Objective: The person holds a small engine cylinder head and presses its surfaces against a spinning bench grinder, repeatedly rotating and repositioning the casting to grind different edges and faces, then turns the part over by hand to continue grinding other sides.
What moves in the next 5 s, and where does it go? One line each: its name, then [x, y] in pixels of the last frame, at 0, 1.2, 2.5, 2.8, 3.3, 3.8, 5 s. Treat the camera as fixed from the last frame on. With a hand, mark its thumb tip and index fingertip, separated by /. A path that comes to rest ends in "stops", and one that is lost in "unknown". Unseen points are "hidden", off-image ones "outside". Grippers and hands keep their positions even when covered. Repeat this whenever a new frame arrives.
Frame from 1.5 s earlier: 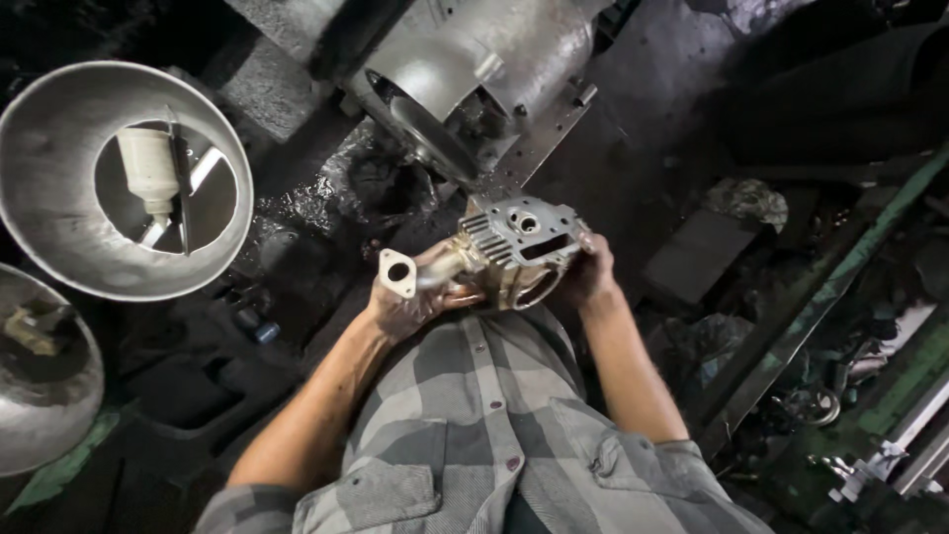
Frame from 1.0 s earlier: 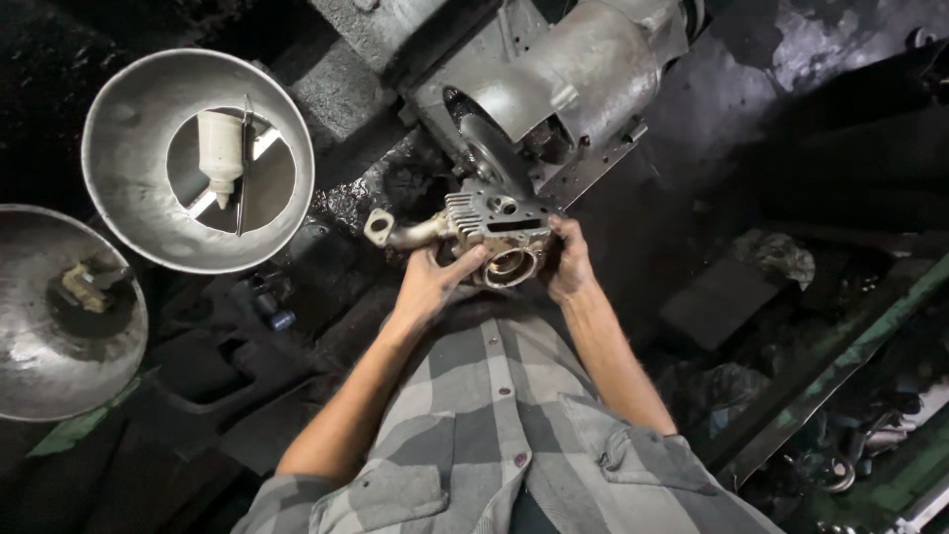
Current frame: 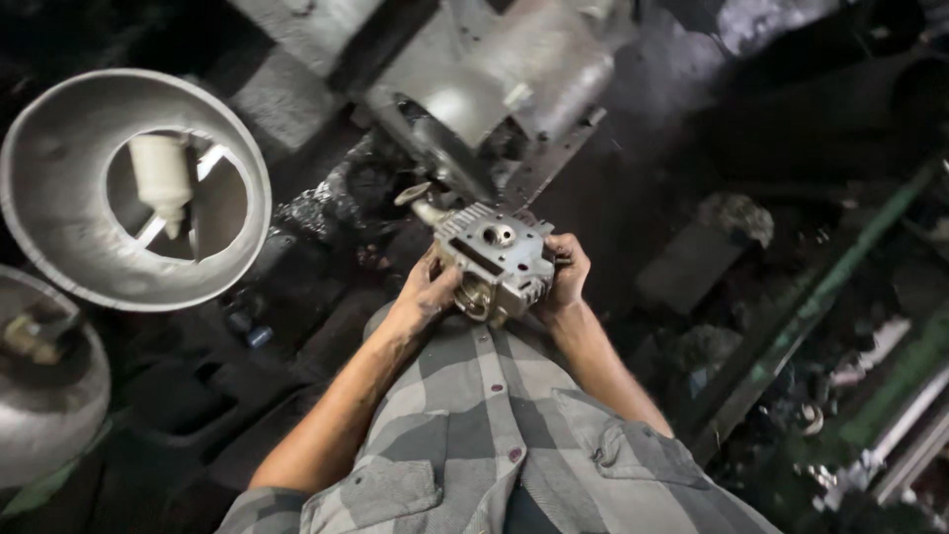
finned metal cylinder head with pipe: [494, 261] [574, 294] [482, 234] [503, 228] [550, 259] [461, 236] [529, 260]
left hand: [459, 264]/[468, 231] [500, 279]/[564, 260] [466, 230]/[441, 209] [482, 222]/[462, 208] [525, 322]/[515, 236] [465, 273]/[423, 227] [528, 277]/[505, 219]
right hand: [552, 233]/[510, 224] [710, 275]/[638, 231] [541, 193]/[490, 191] [568, 198]/[522, 190] [629, 257]/[597, 202] [517, 209]/[483, 213] [575, 257]/[565, 229]

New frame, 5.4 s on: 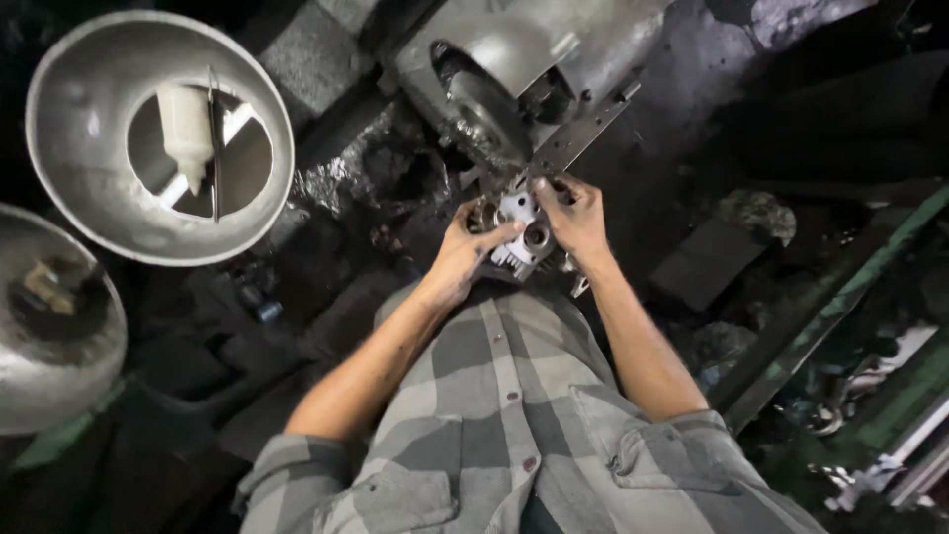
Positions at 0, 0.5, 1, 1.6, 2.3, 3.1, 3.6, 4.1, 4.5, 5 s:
finned metal cylinder head with pipe: [519, 231] [525, 218] [514, 213] [520, 209] [527, 205] [523, 212] [527, 203] [498, 200] [499, 200] [512, 197]
left hand: [519, 227]/[495, 201] [526, 211]/[501, 190] [520, 205]/[499, 179] [524, 201]/[494, 177] [533, 199]/[501, 173] [525, 202]/[499, 182] [542, 235]/[510, 169] [512, 199]/[484, 158] [508, 195]/[478, 162] [522, 194]/[485, 162]
right hand: [541, 186]/[539, 189] [550, 170]/[550, 176] [547, 168]/[545, 170] [548, 164]/[544, 170] [552, 161]/[548, 165] [546, 165]/[543, 164] [556, 207]/[556, 181] [528, 210]/[518, 174] [531, 195]/[525, 163] [539, 195]/[533, 172]

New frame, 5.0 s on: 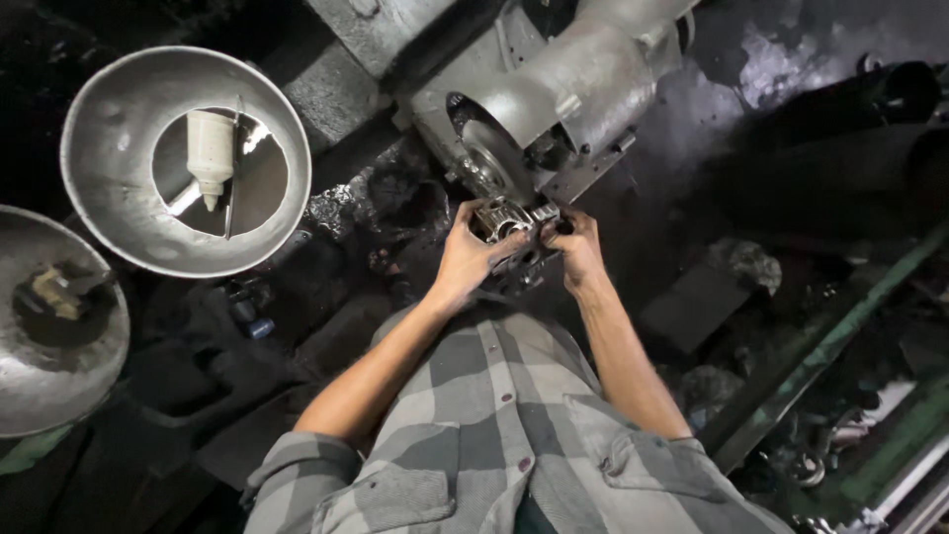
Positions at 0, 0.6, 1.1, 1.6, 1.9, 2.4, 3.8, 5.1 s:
finned metal cylinder head with pipe: [515, 239] [503, 242] [496, 237] [493, 235] [514, 233] stops
left hand: [524, 237]/[492, 205] [516, 249]/[476, 210] [509, 242]/[467, 208] [508, 238]/[463, 208] [533, 258]/[487, 206] [540, 264]/[489, 206] [525, 240]/[502, 207] [520, 224]/[501, 204]
right hand: [540, 239]/[536, 217] [534, 242]/[530, 216] [532, 242]/[525, 211] [525, 233]/[519, 200] [547, 248]/[535, 202] [545, 264]/[540, 218] [543, 249]/[544, 207] [537, 231]/[536, 198]

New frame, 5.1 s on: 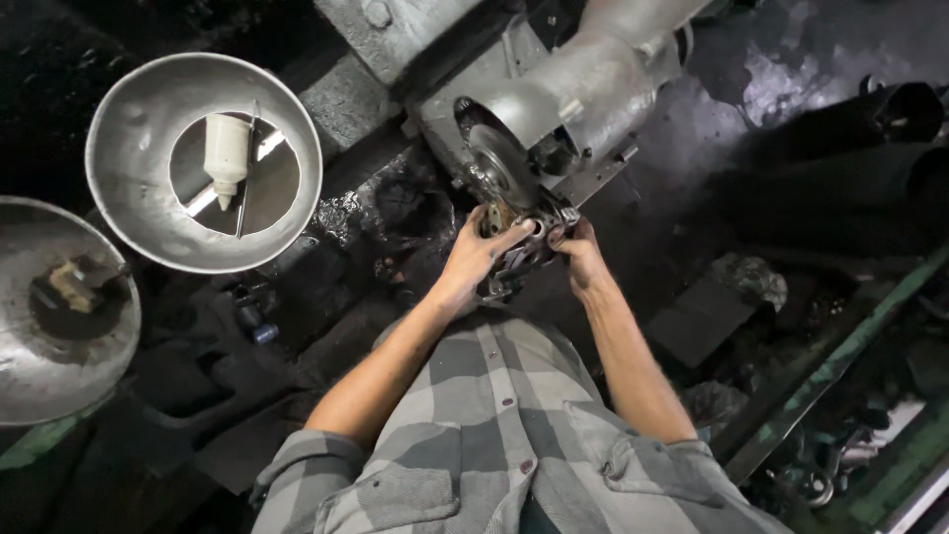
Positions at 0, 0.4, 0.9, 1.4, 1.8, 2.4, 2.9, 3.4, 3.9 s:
finned metal cylinder head with pipe: [523, 243] [504, 238] [475, 231] [482, 234] [519, 242] [511, 238] [537, 240] [555, 252] [542, 270]
left hand: [527, 227]/[508, 209] [506, 231]/[485, 209] [494, 243]/[447, 212] [505, 244]/[459, 214] [530, 258]/[487, 218] [510, 234]/[486, 219] [532, 228]/[512, 205] [549, 288]/[523, 217] [531, 317]/[510, 233]
right hand: [544, 235]/[543, 204] [527, 235]/[525, 202] [504, 213]/[481, 199] [515, 214]/[480, 204] [547, 226]/[525, 215] [533, 224]/[528, 216] [560, 228]/[556, 217] [578, 276]/[588, 219] [603, 294]/[580, 255]

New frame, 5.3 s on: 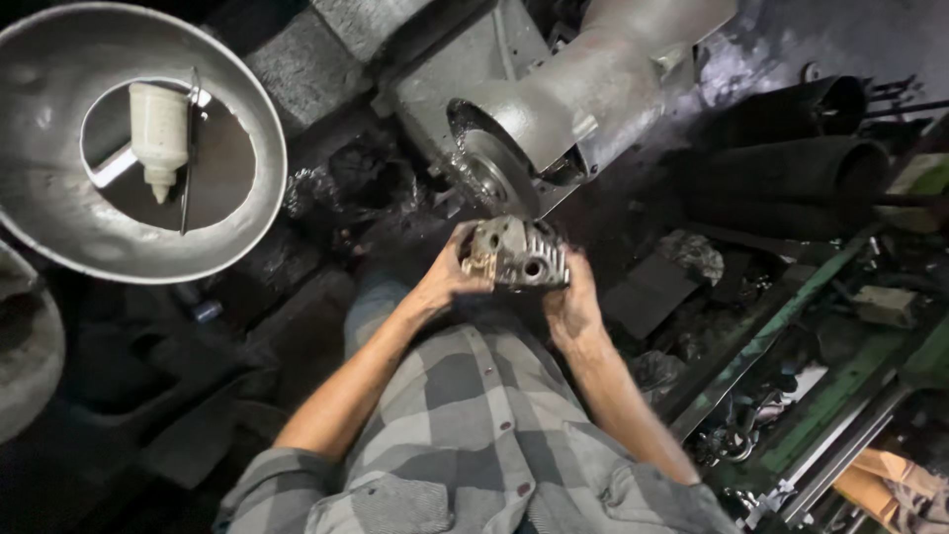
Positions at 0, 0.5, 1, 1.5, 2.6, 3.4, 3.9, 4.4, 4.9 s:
finned metal cylinder head with pipe: [516, 255] [506, 310] [557, 247] [543, 248] [518, 239] [529, 243] [509, 229] [505, 241] [555, 248]
left hand: [513, 287]/[499, 205] [446, 335]/[453, 234] [512, 208]/[520, 203] [489, 220]/[494, 212] [485, 227]/[493, 220] [475, 213]/[479, 201] [447, 207]/[450, 200] [452, 224]/[457, 216] [505, 217]/[508, 205]
right hand: [561, 244]/[546, 236] [557, 277]/[519, 270] [606, 213]/[605, 225] [593, 212]/[574, 211] [566, 196]/[550, 195] [578, 208]/[547, 197] [564, 190]/[525, 188] [551, 203]/[516, 203] [612, 236]/[601, 229]

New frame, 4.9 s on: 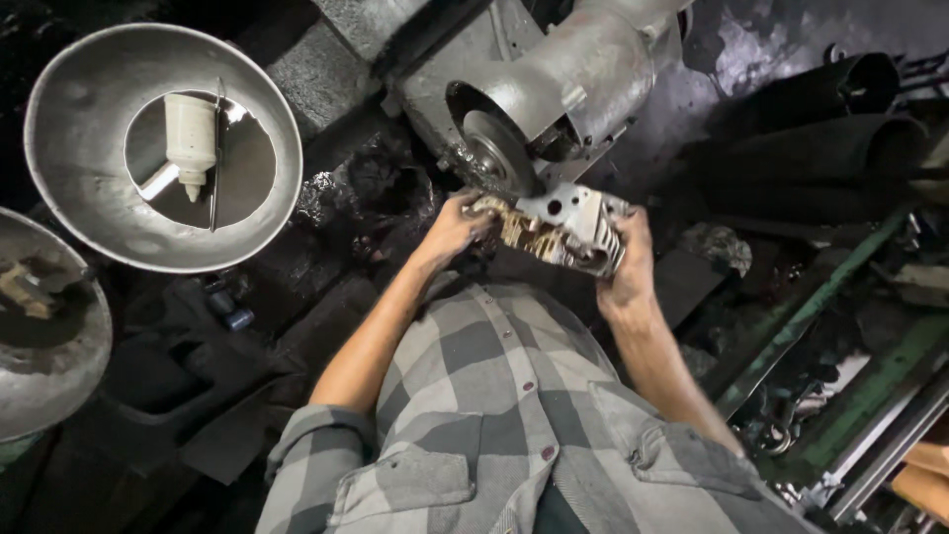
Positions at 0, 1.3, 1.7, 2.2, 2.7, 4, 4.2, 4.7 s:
finned metal cylinder head with pipe: [564, 228] [499, 235] [508, 242] [510, 245] [509, 234] [479, 233] [463, 218] [502, 226]
left hand: [512, 200]/[515, 189] [455, 195]/[488, 201] [470, 202]/[497, 200] [478, 218]/[491, 203] [478, 197]/[497, 196] [449, 228]/[423, 210] [433, 213]/[406, 206] [481, 210]/[450, 199]
right hand: [620, 213]/[609, 207] [555, 207]/[545, 180] [572, 216]/[562, 230] [570, 214]/[560, 216] [568, 204]/[561, 208] [494, 252]/[504, 200] [481, 220]/[474, 194] [522, 219]/[521, 185]

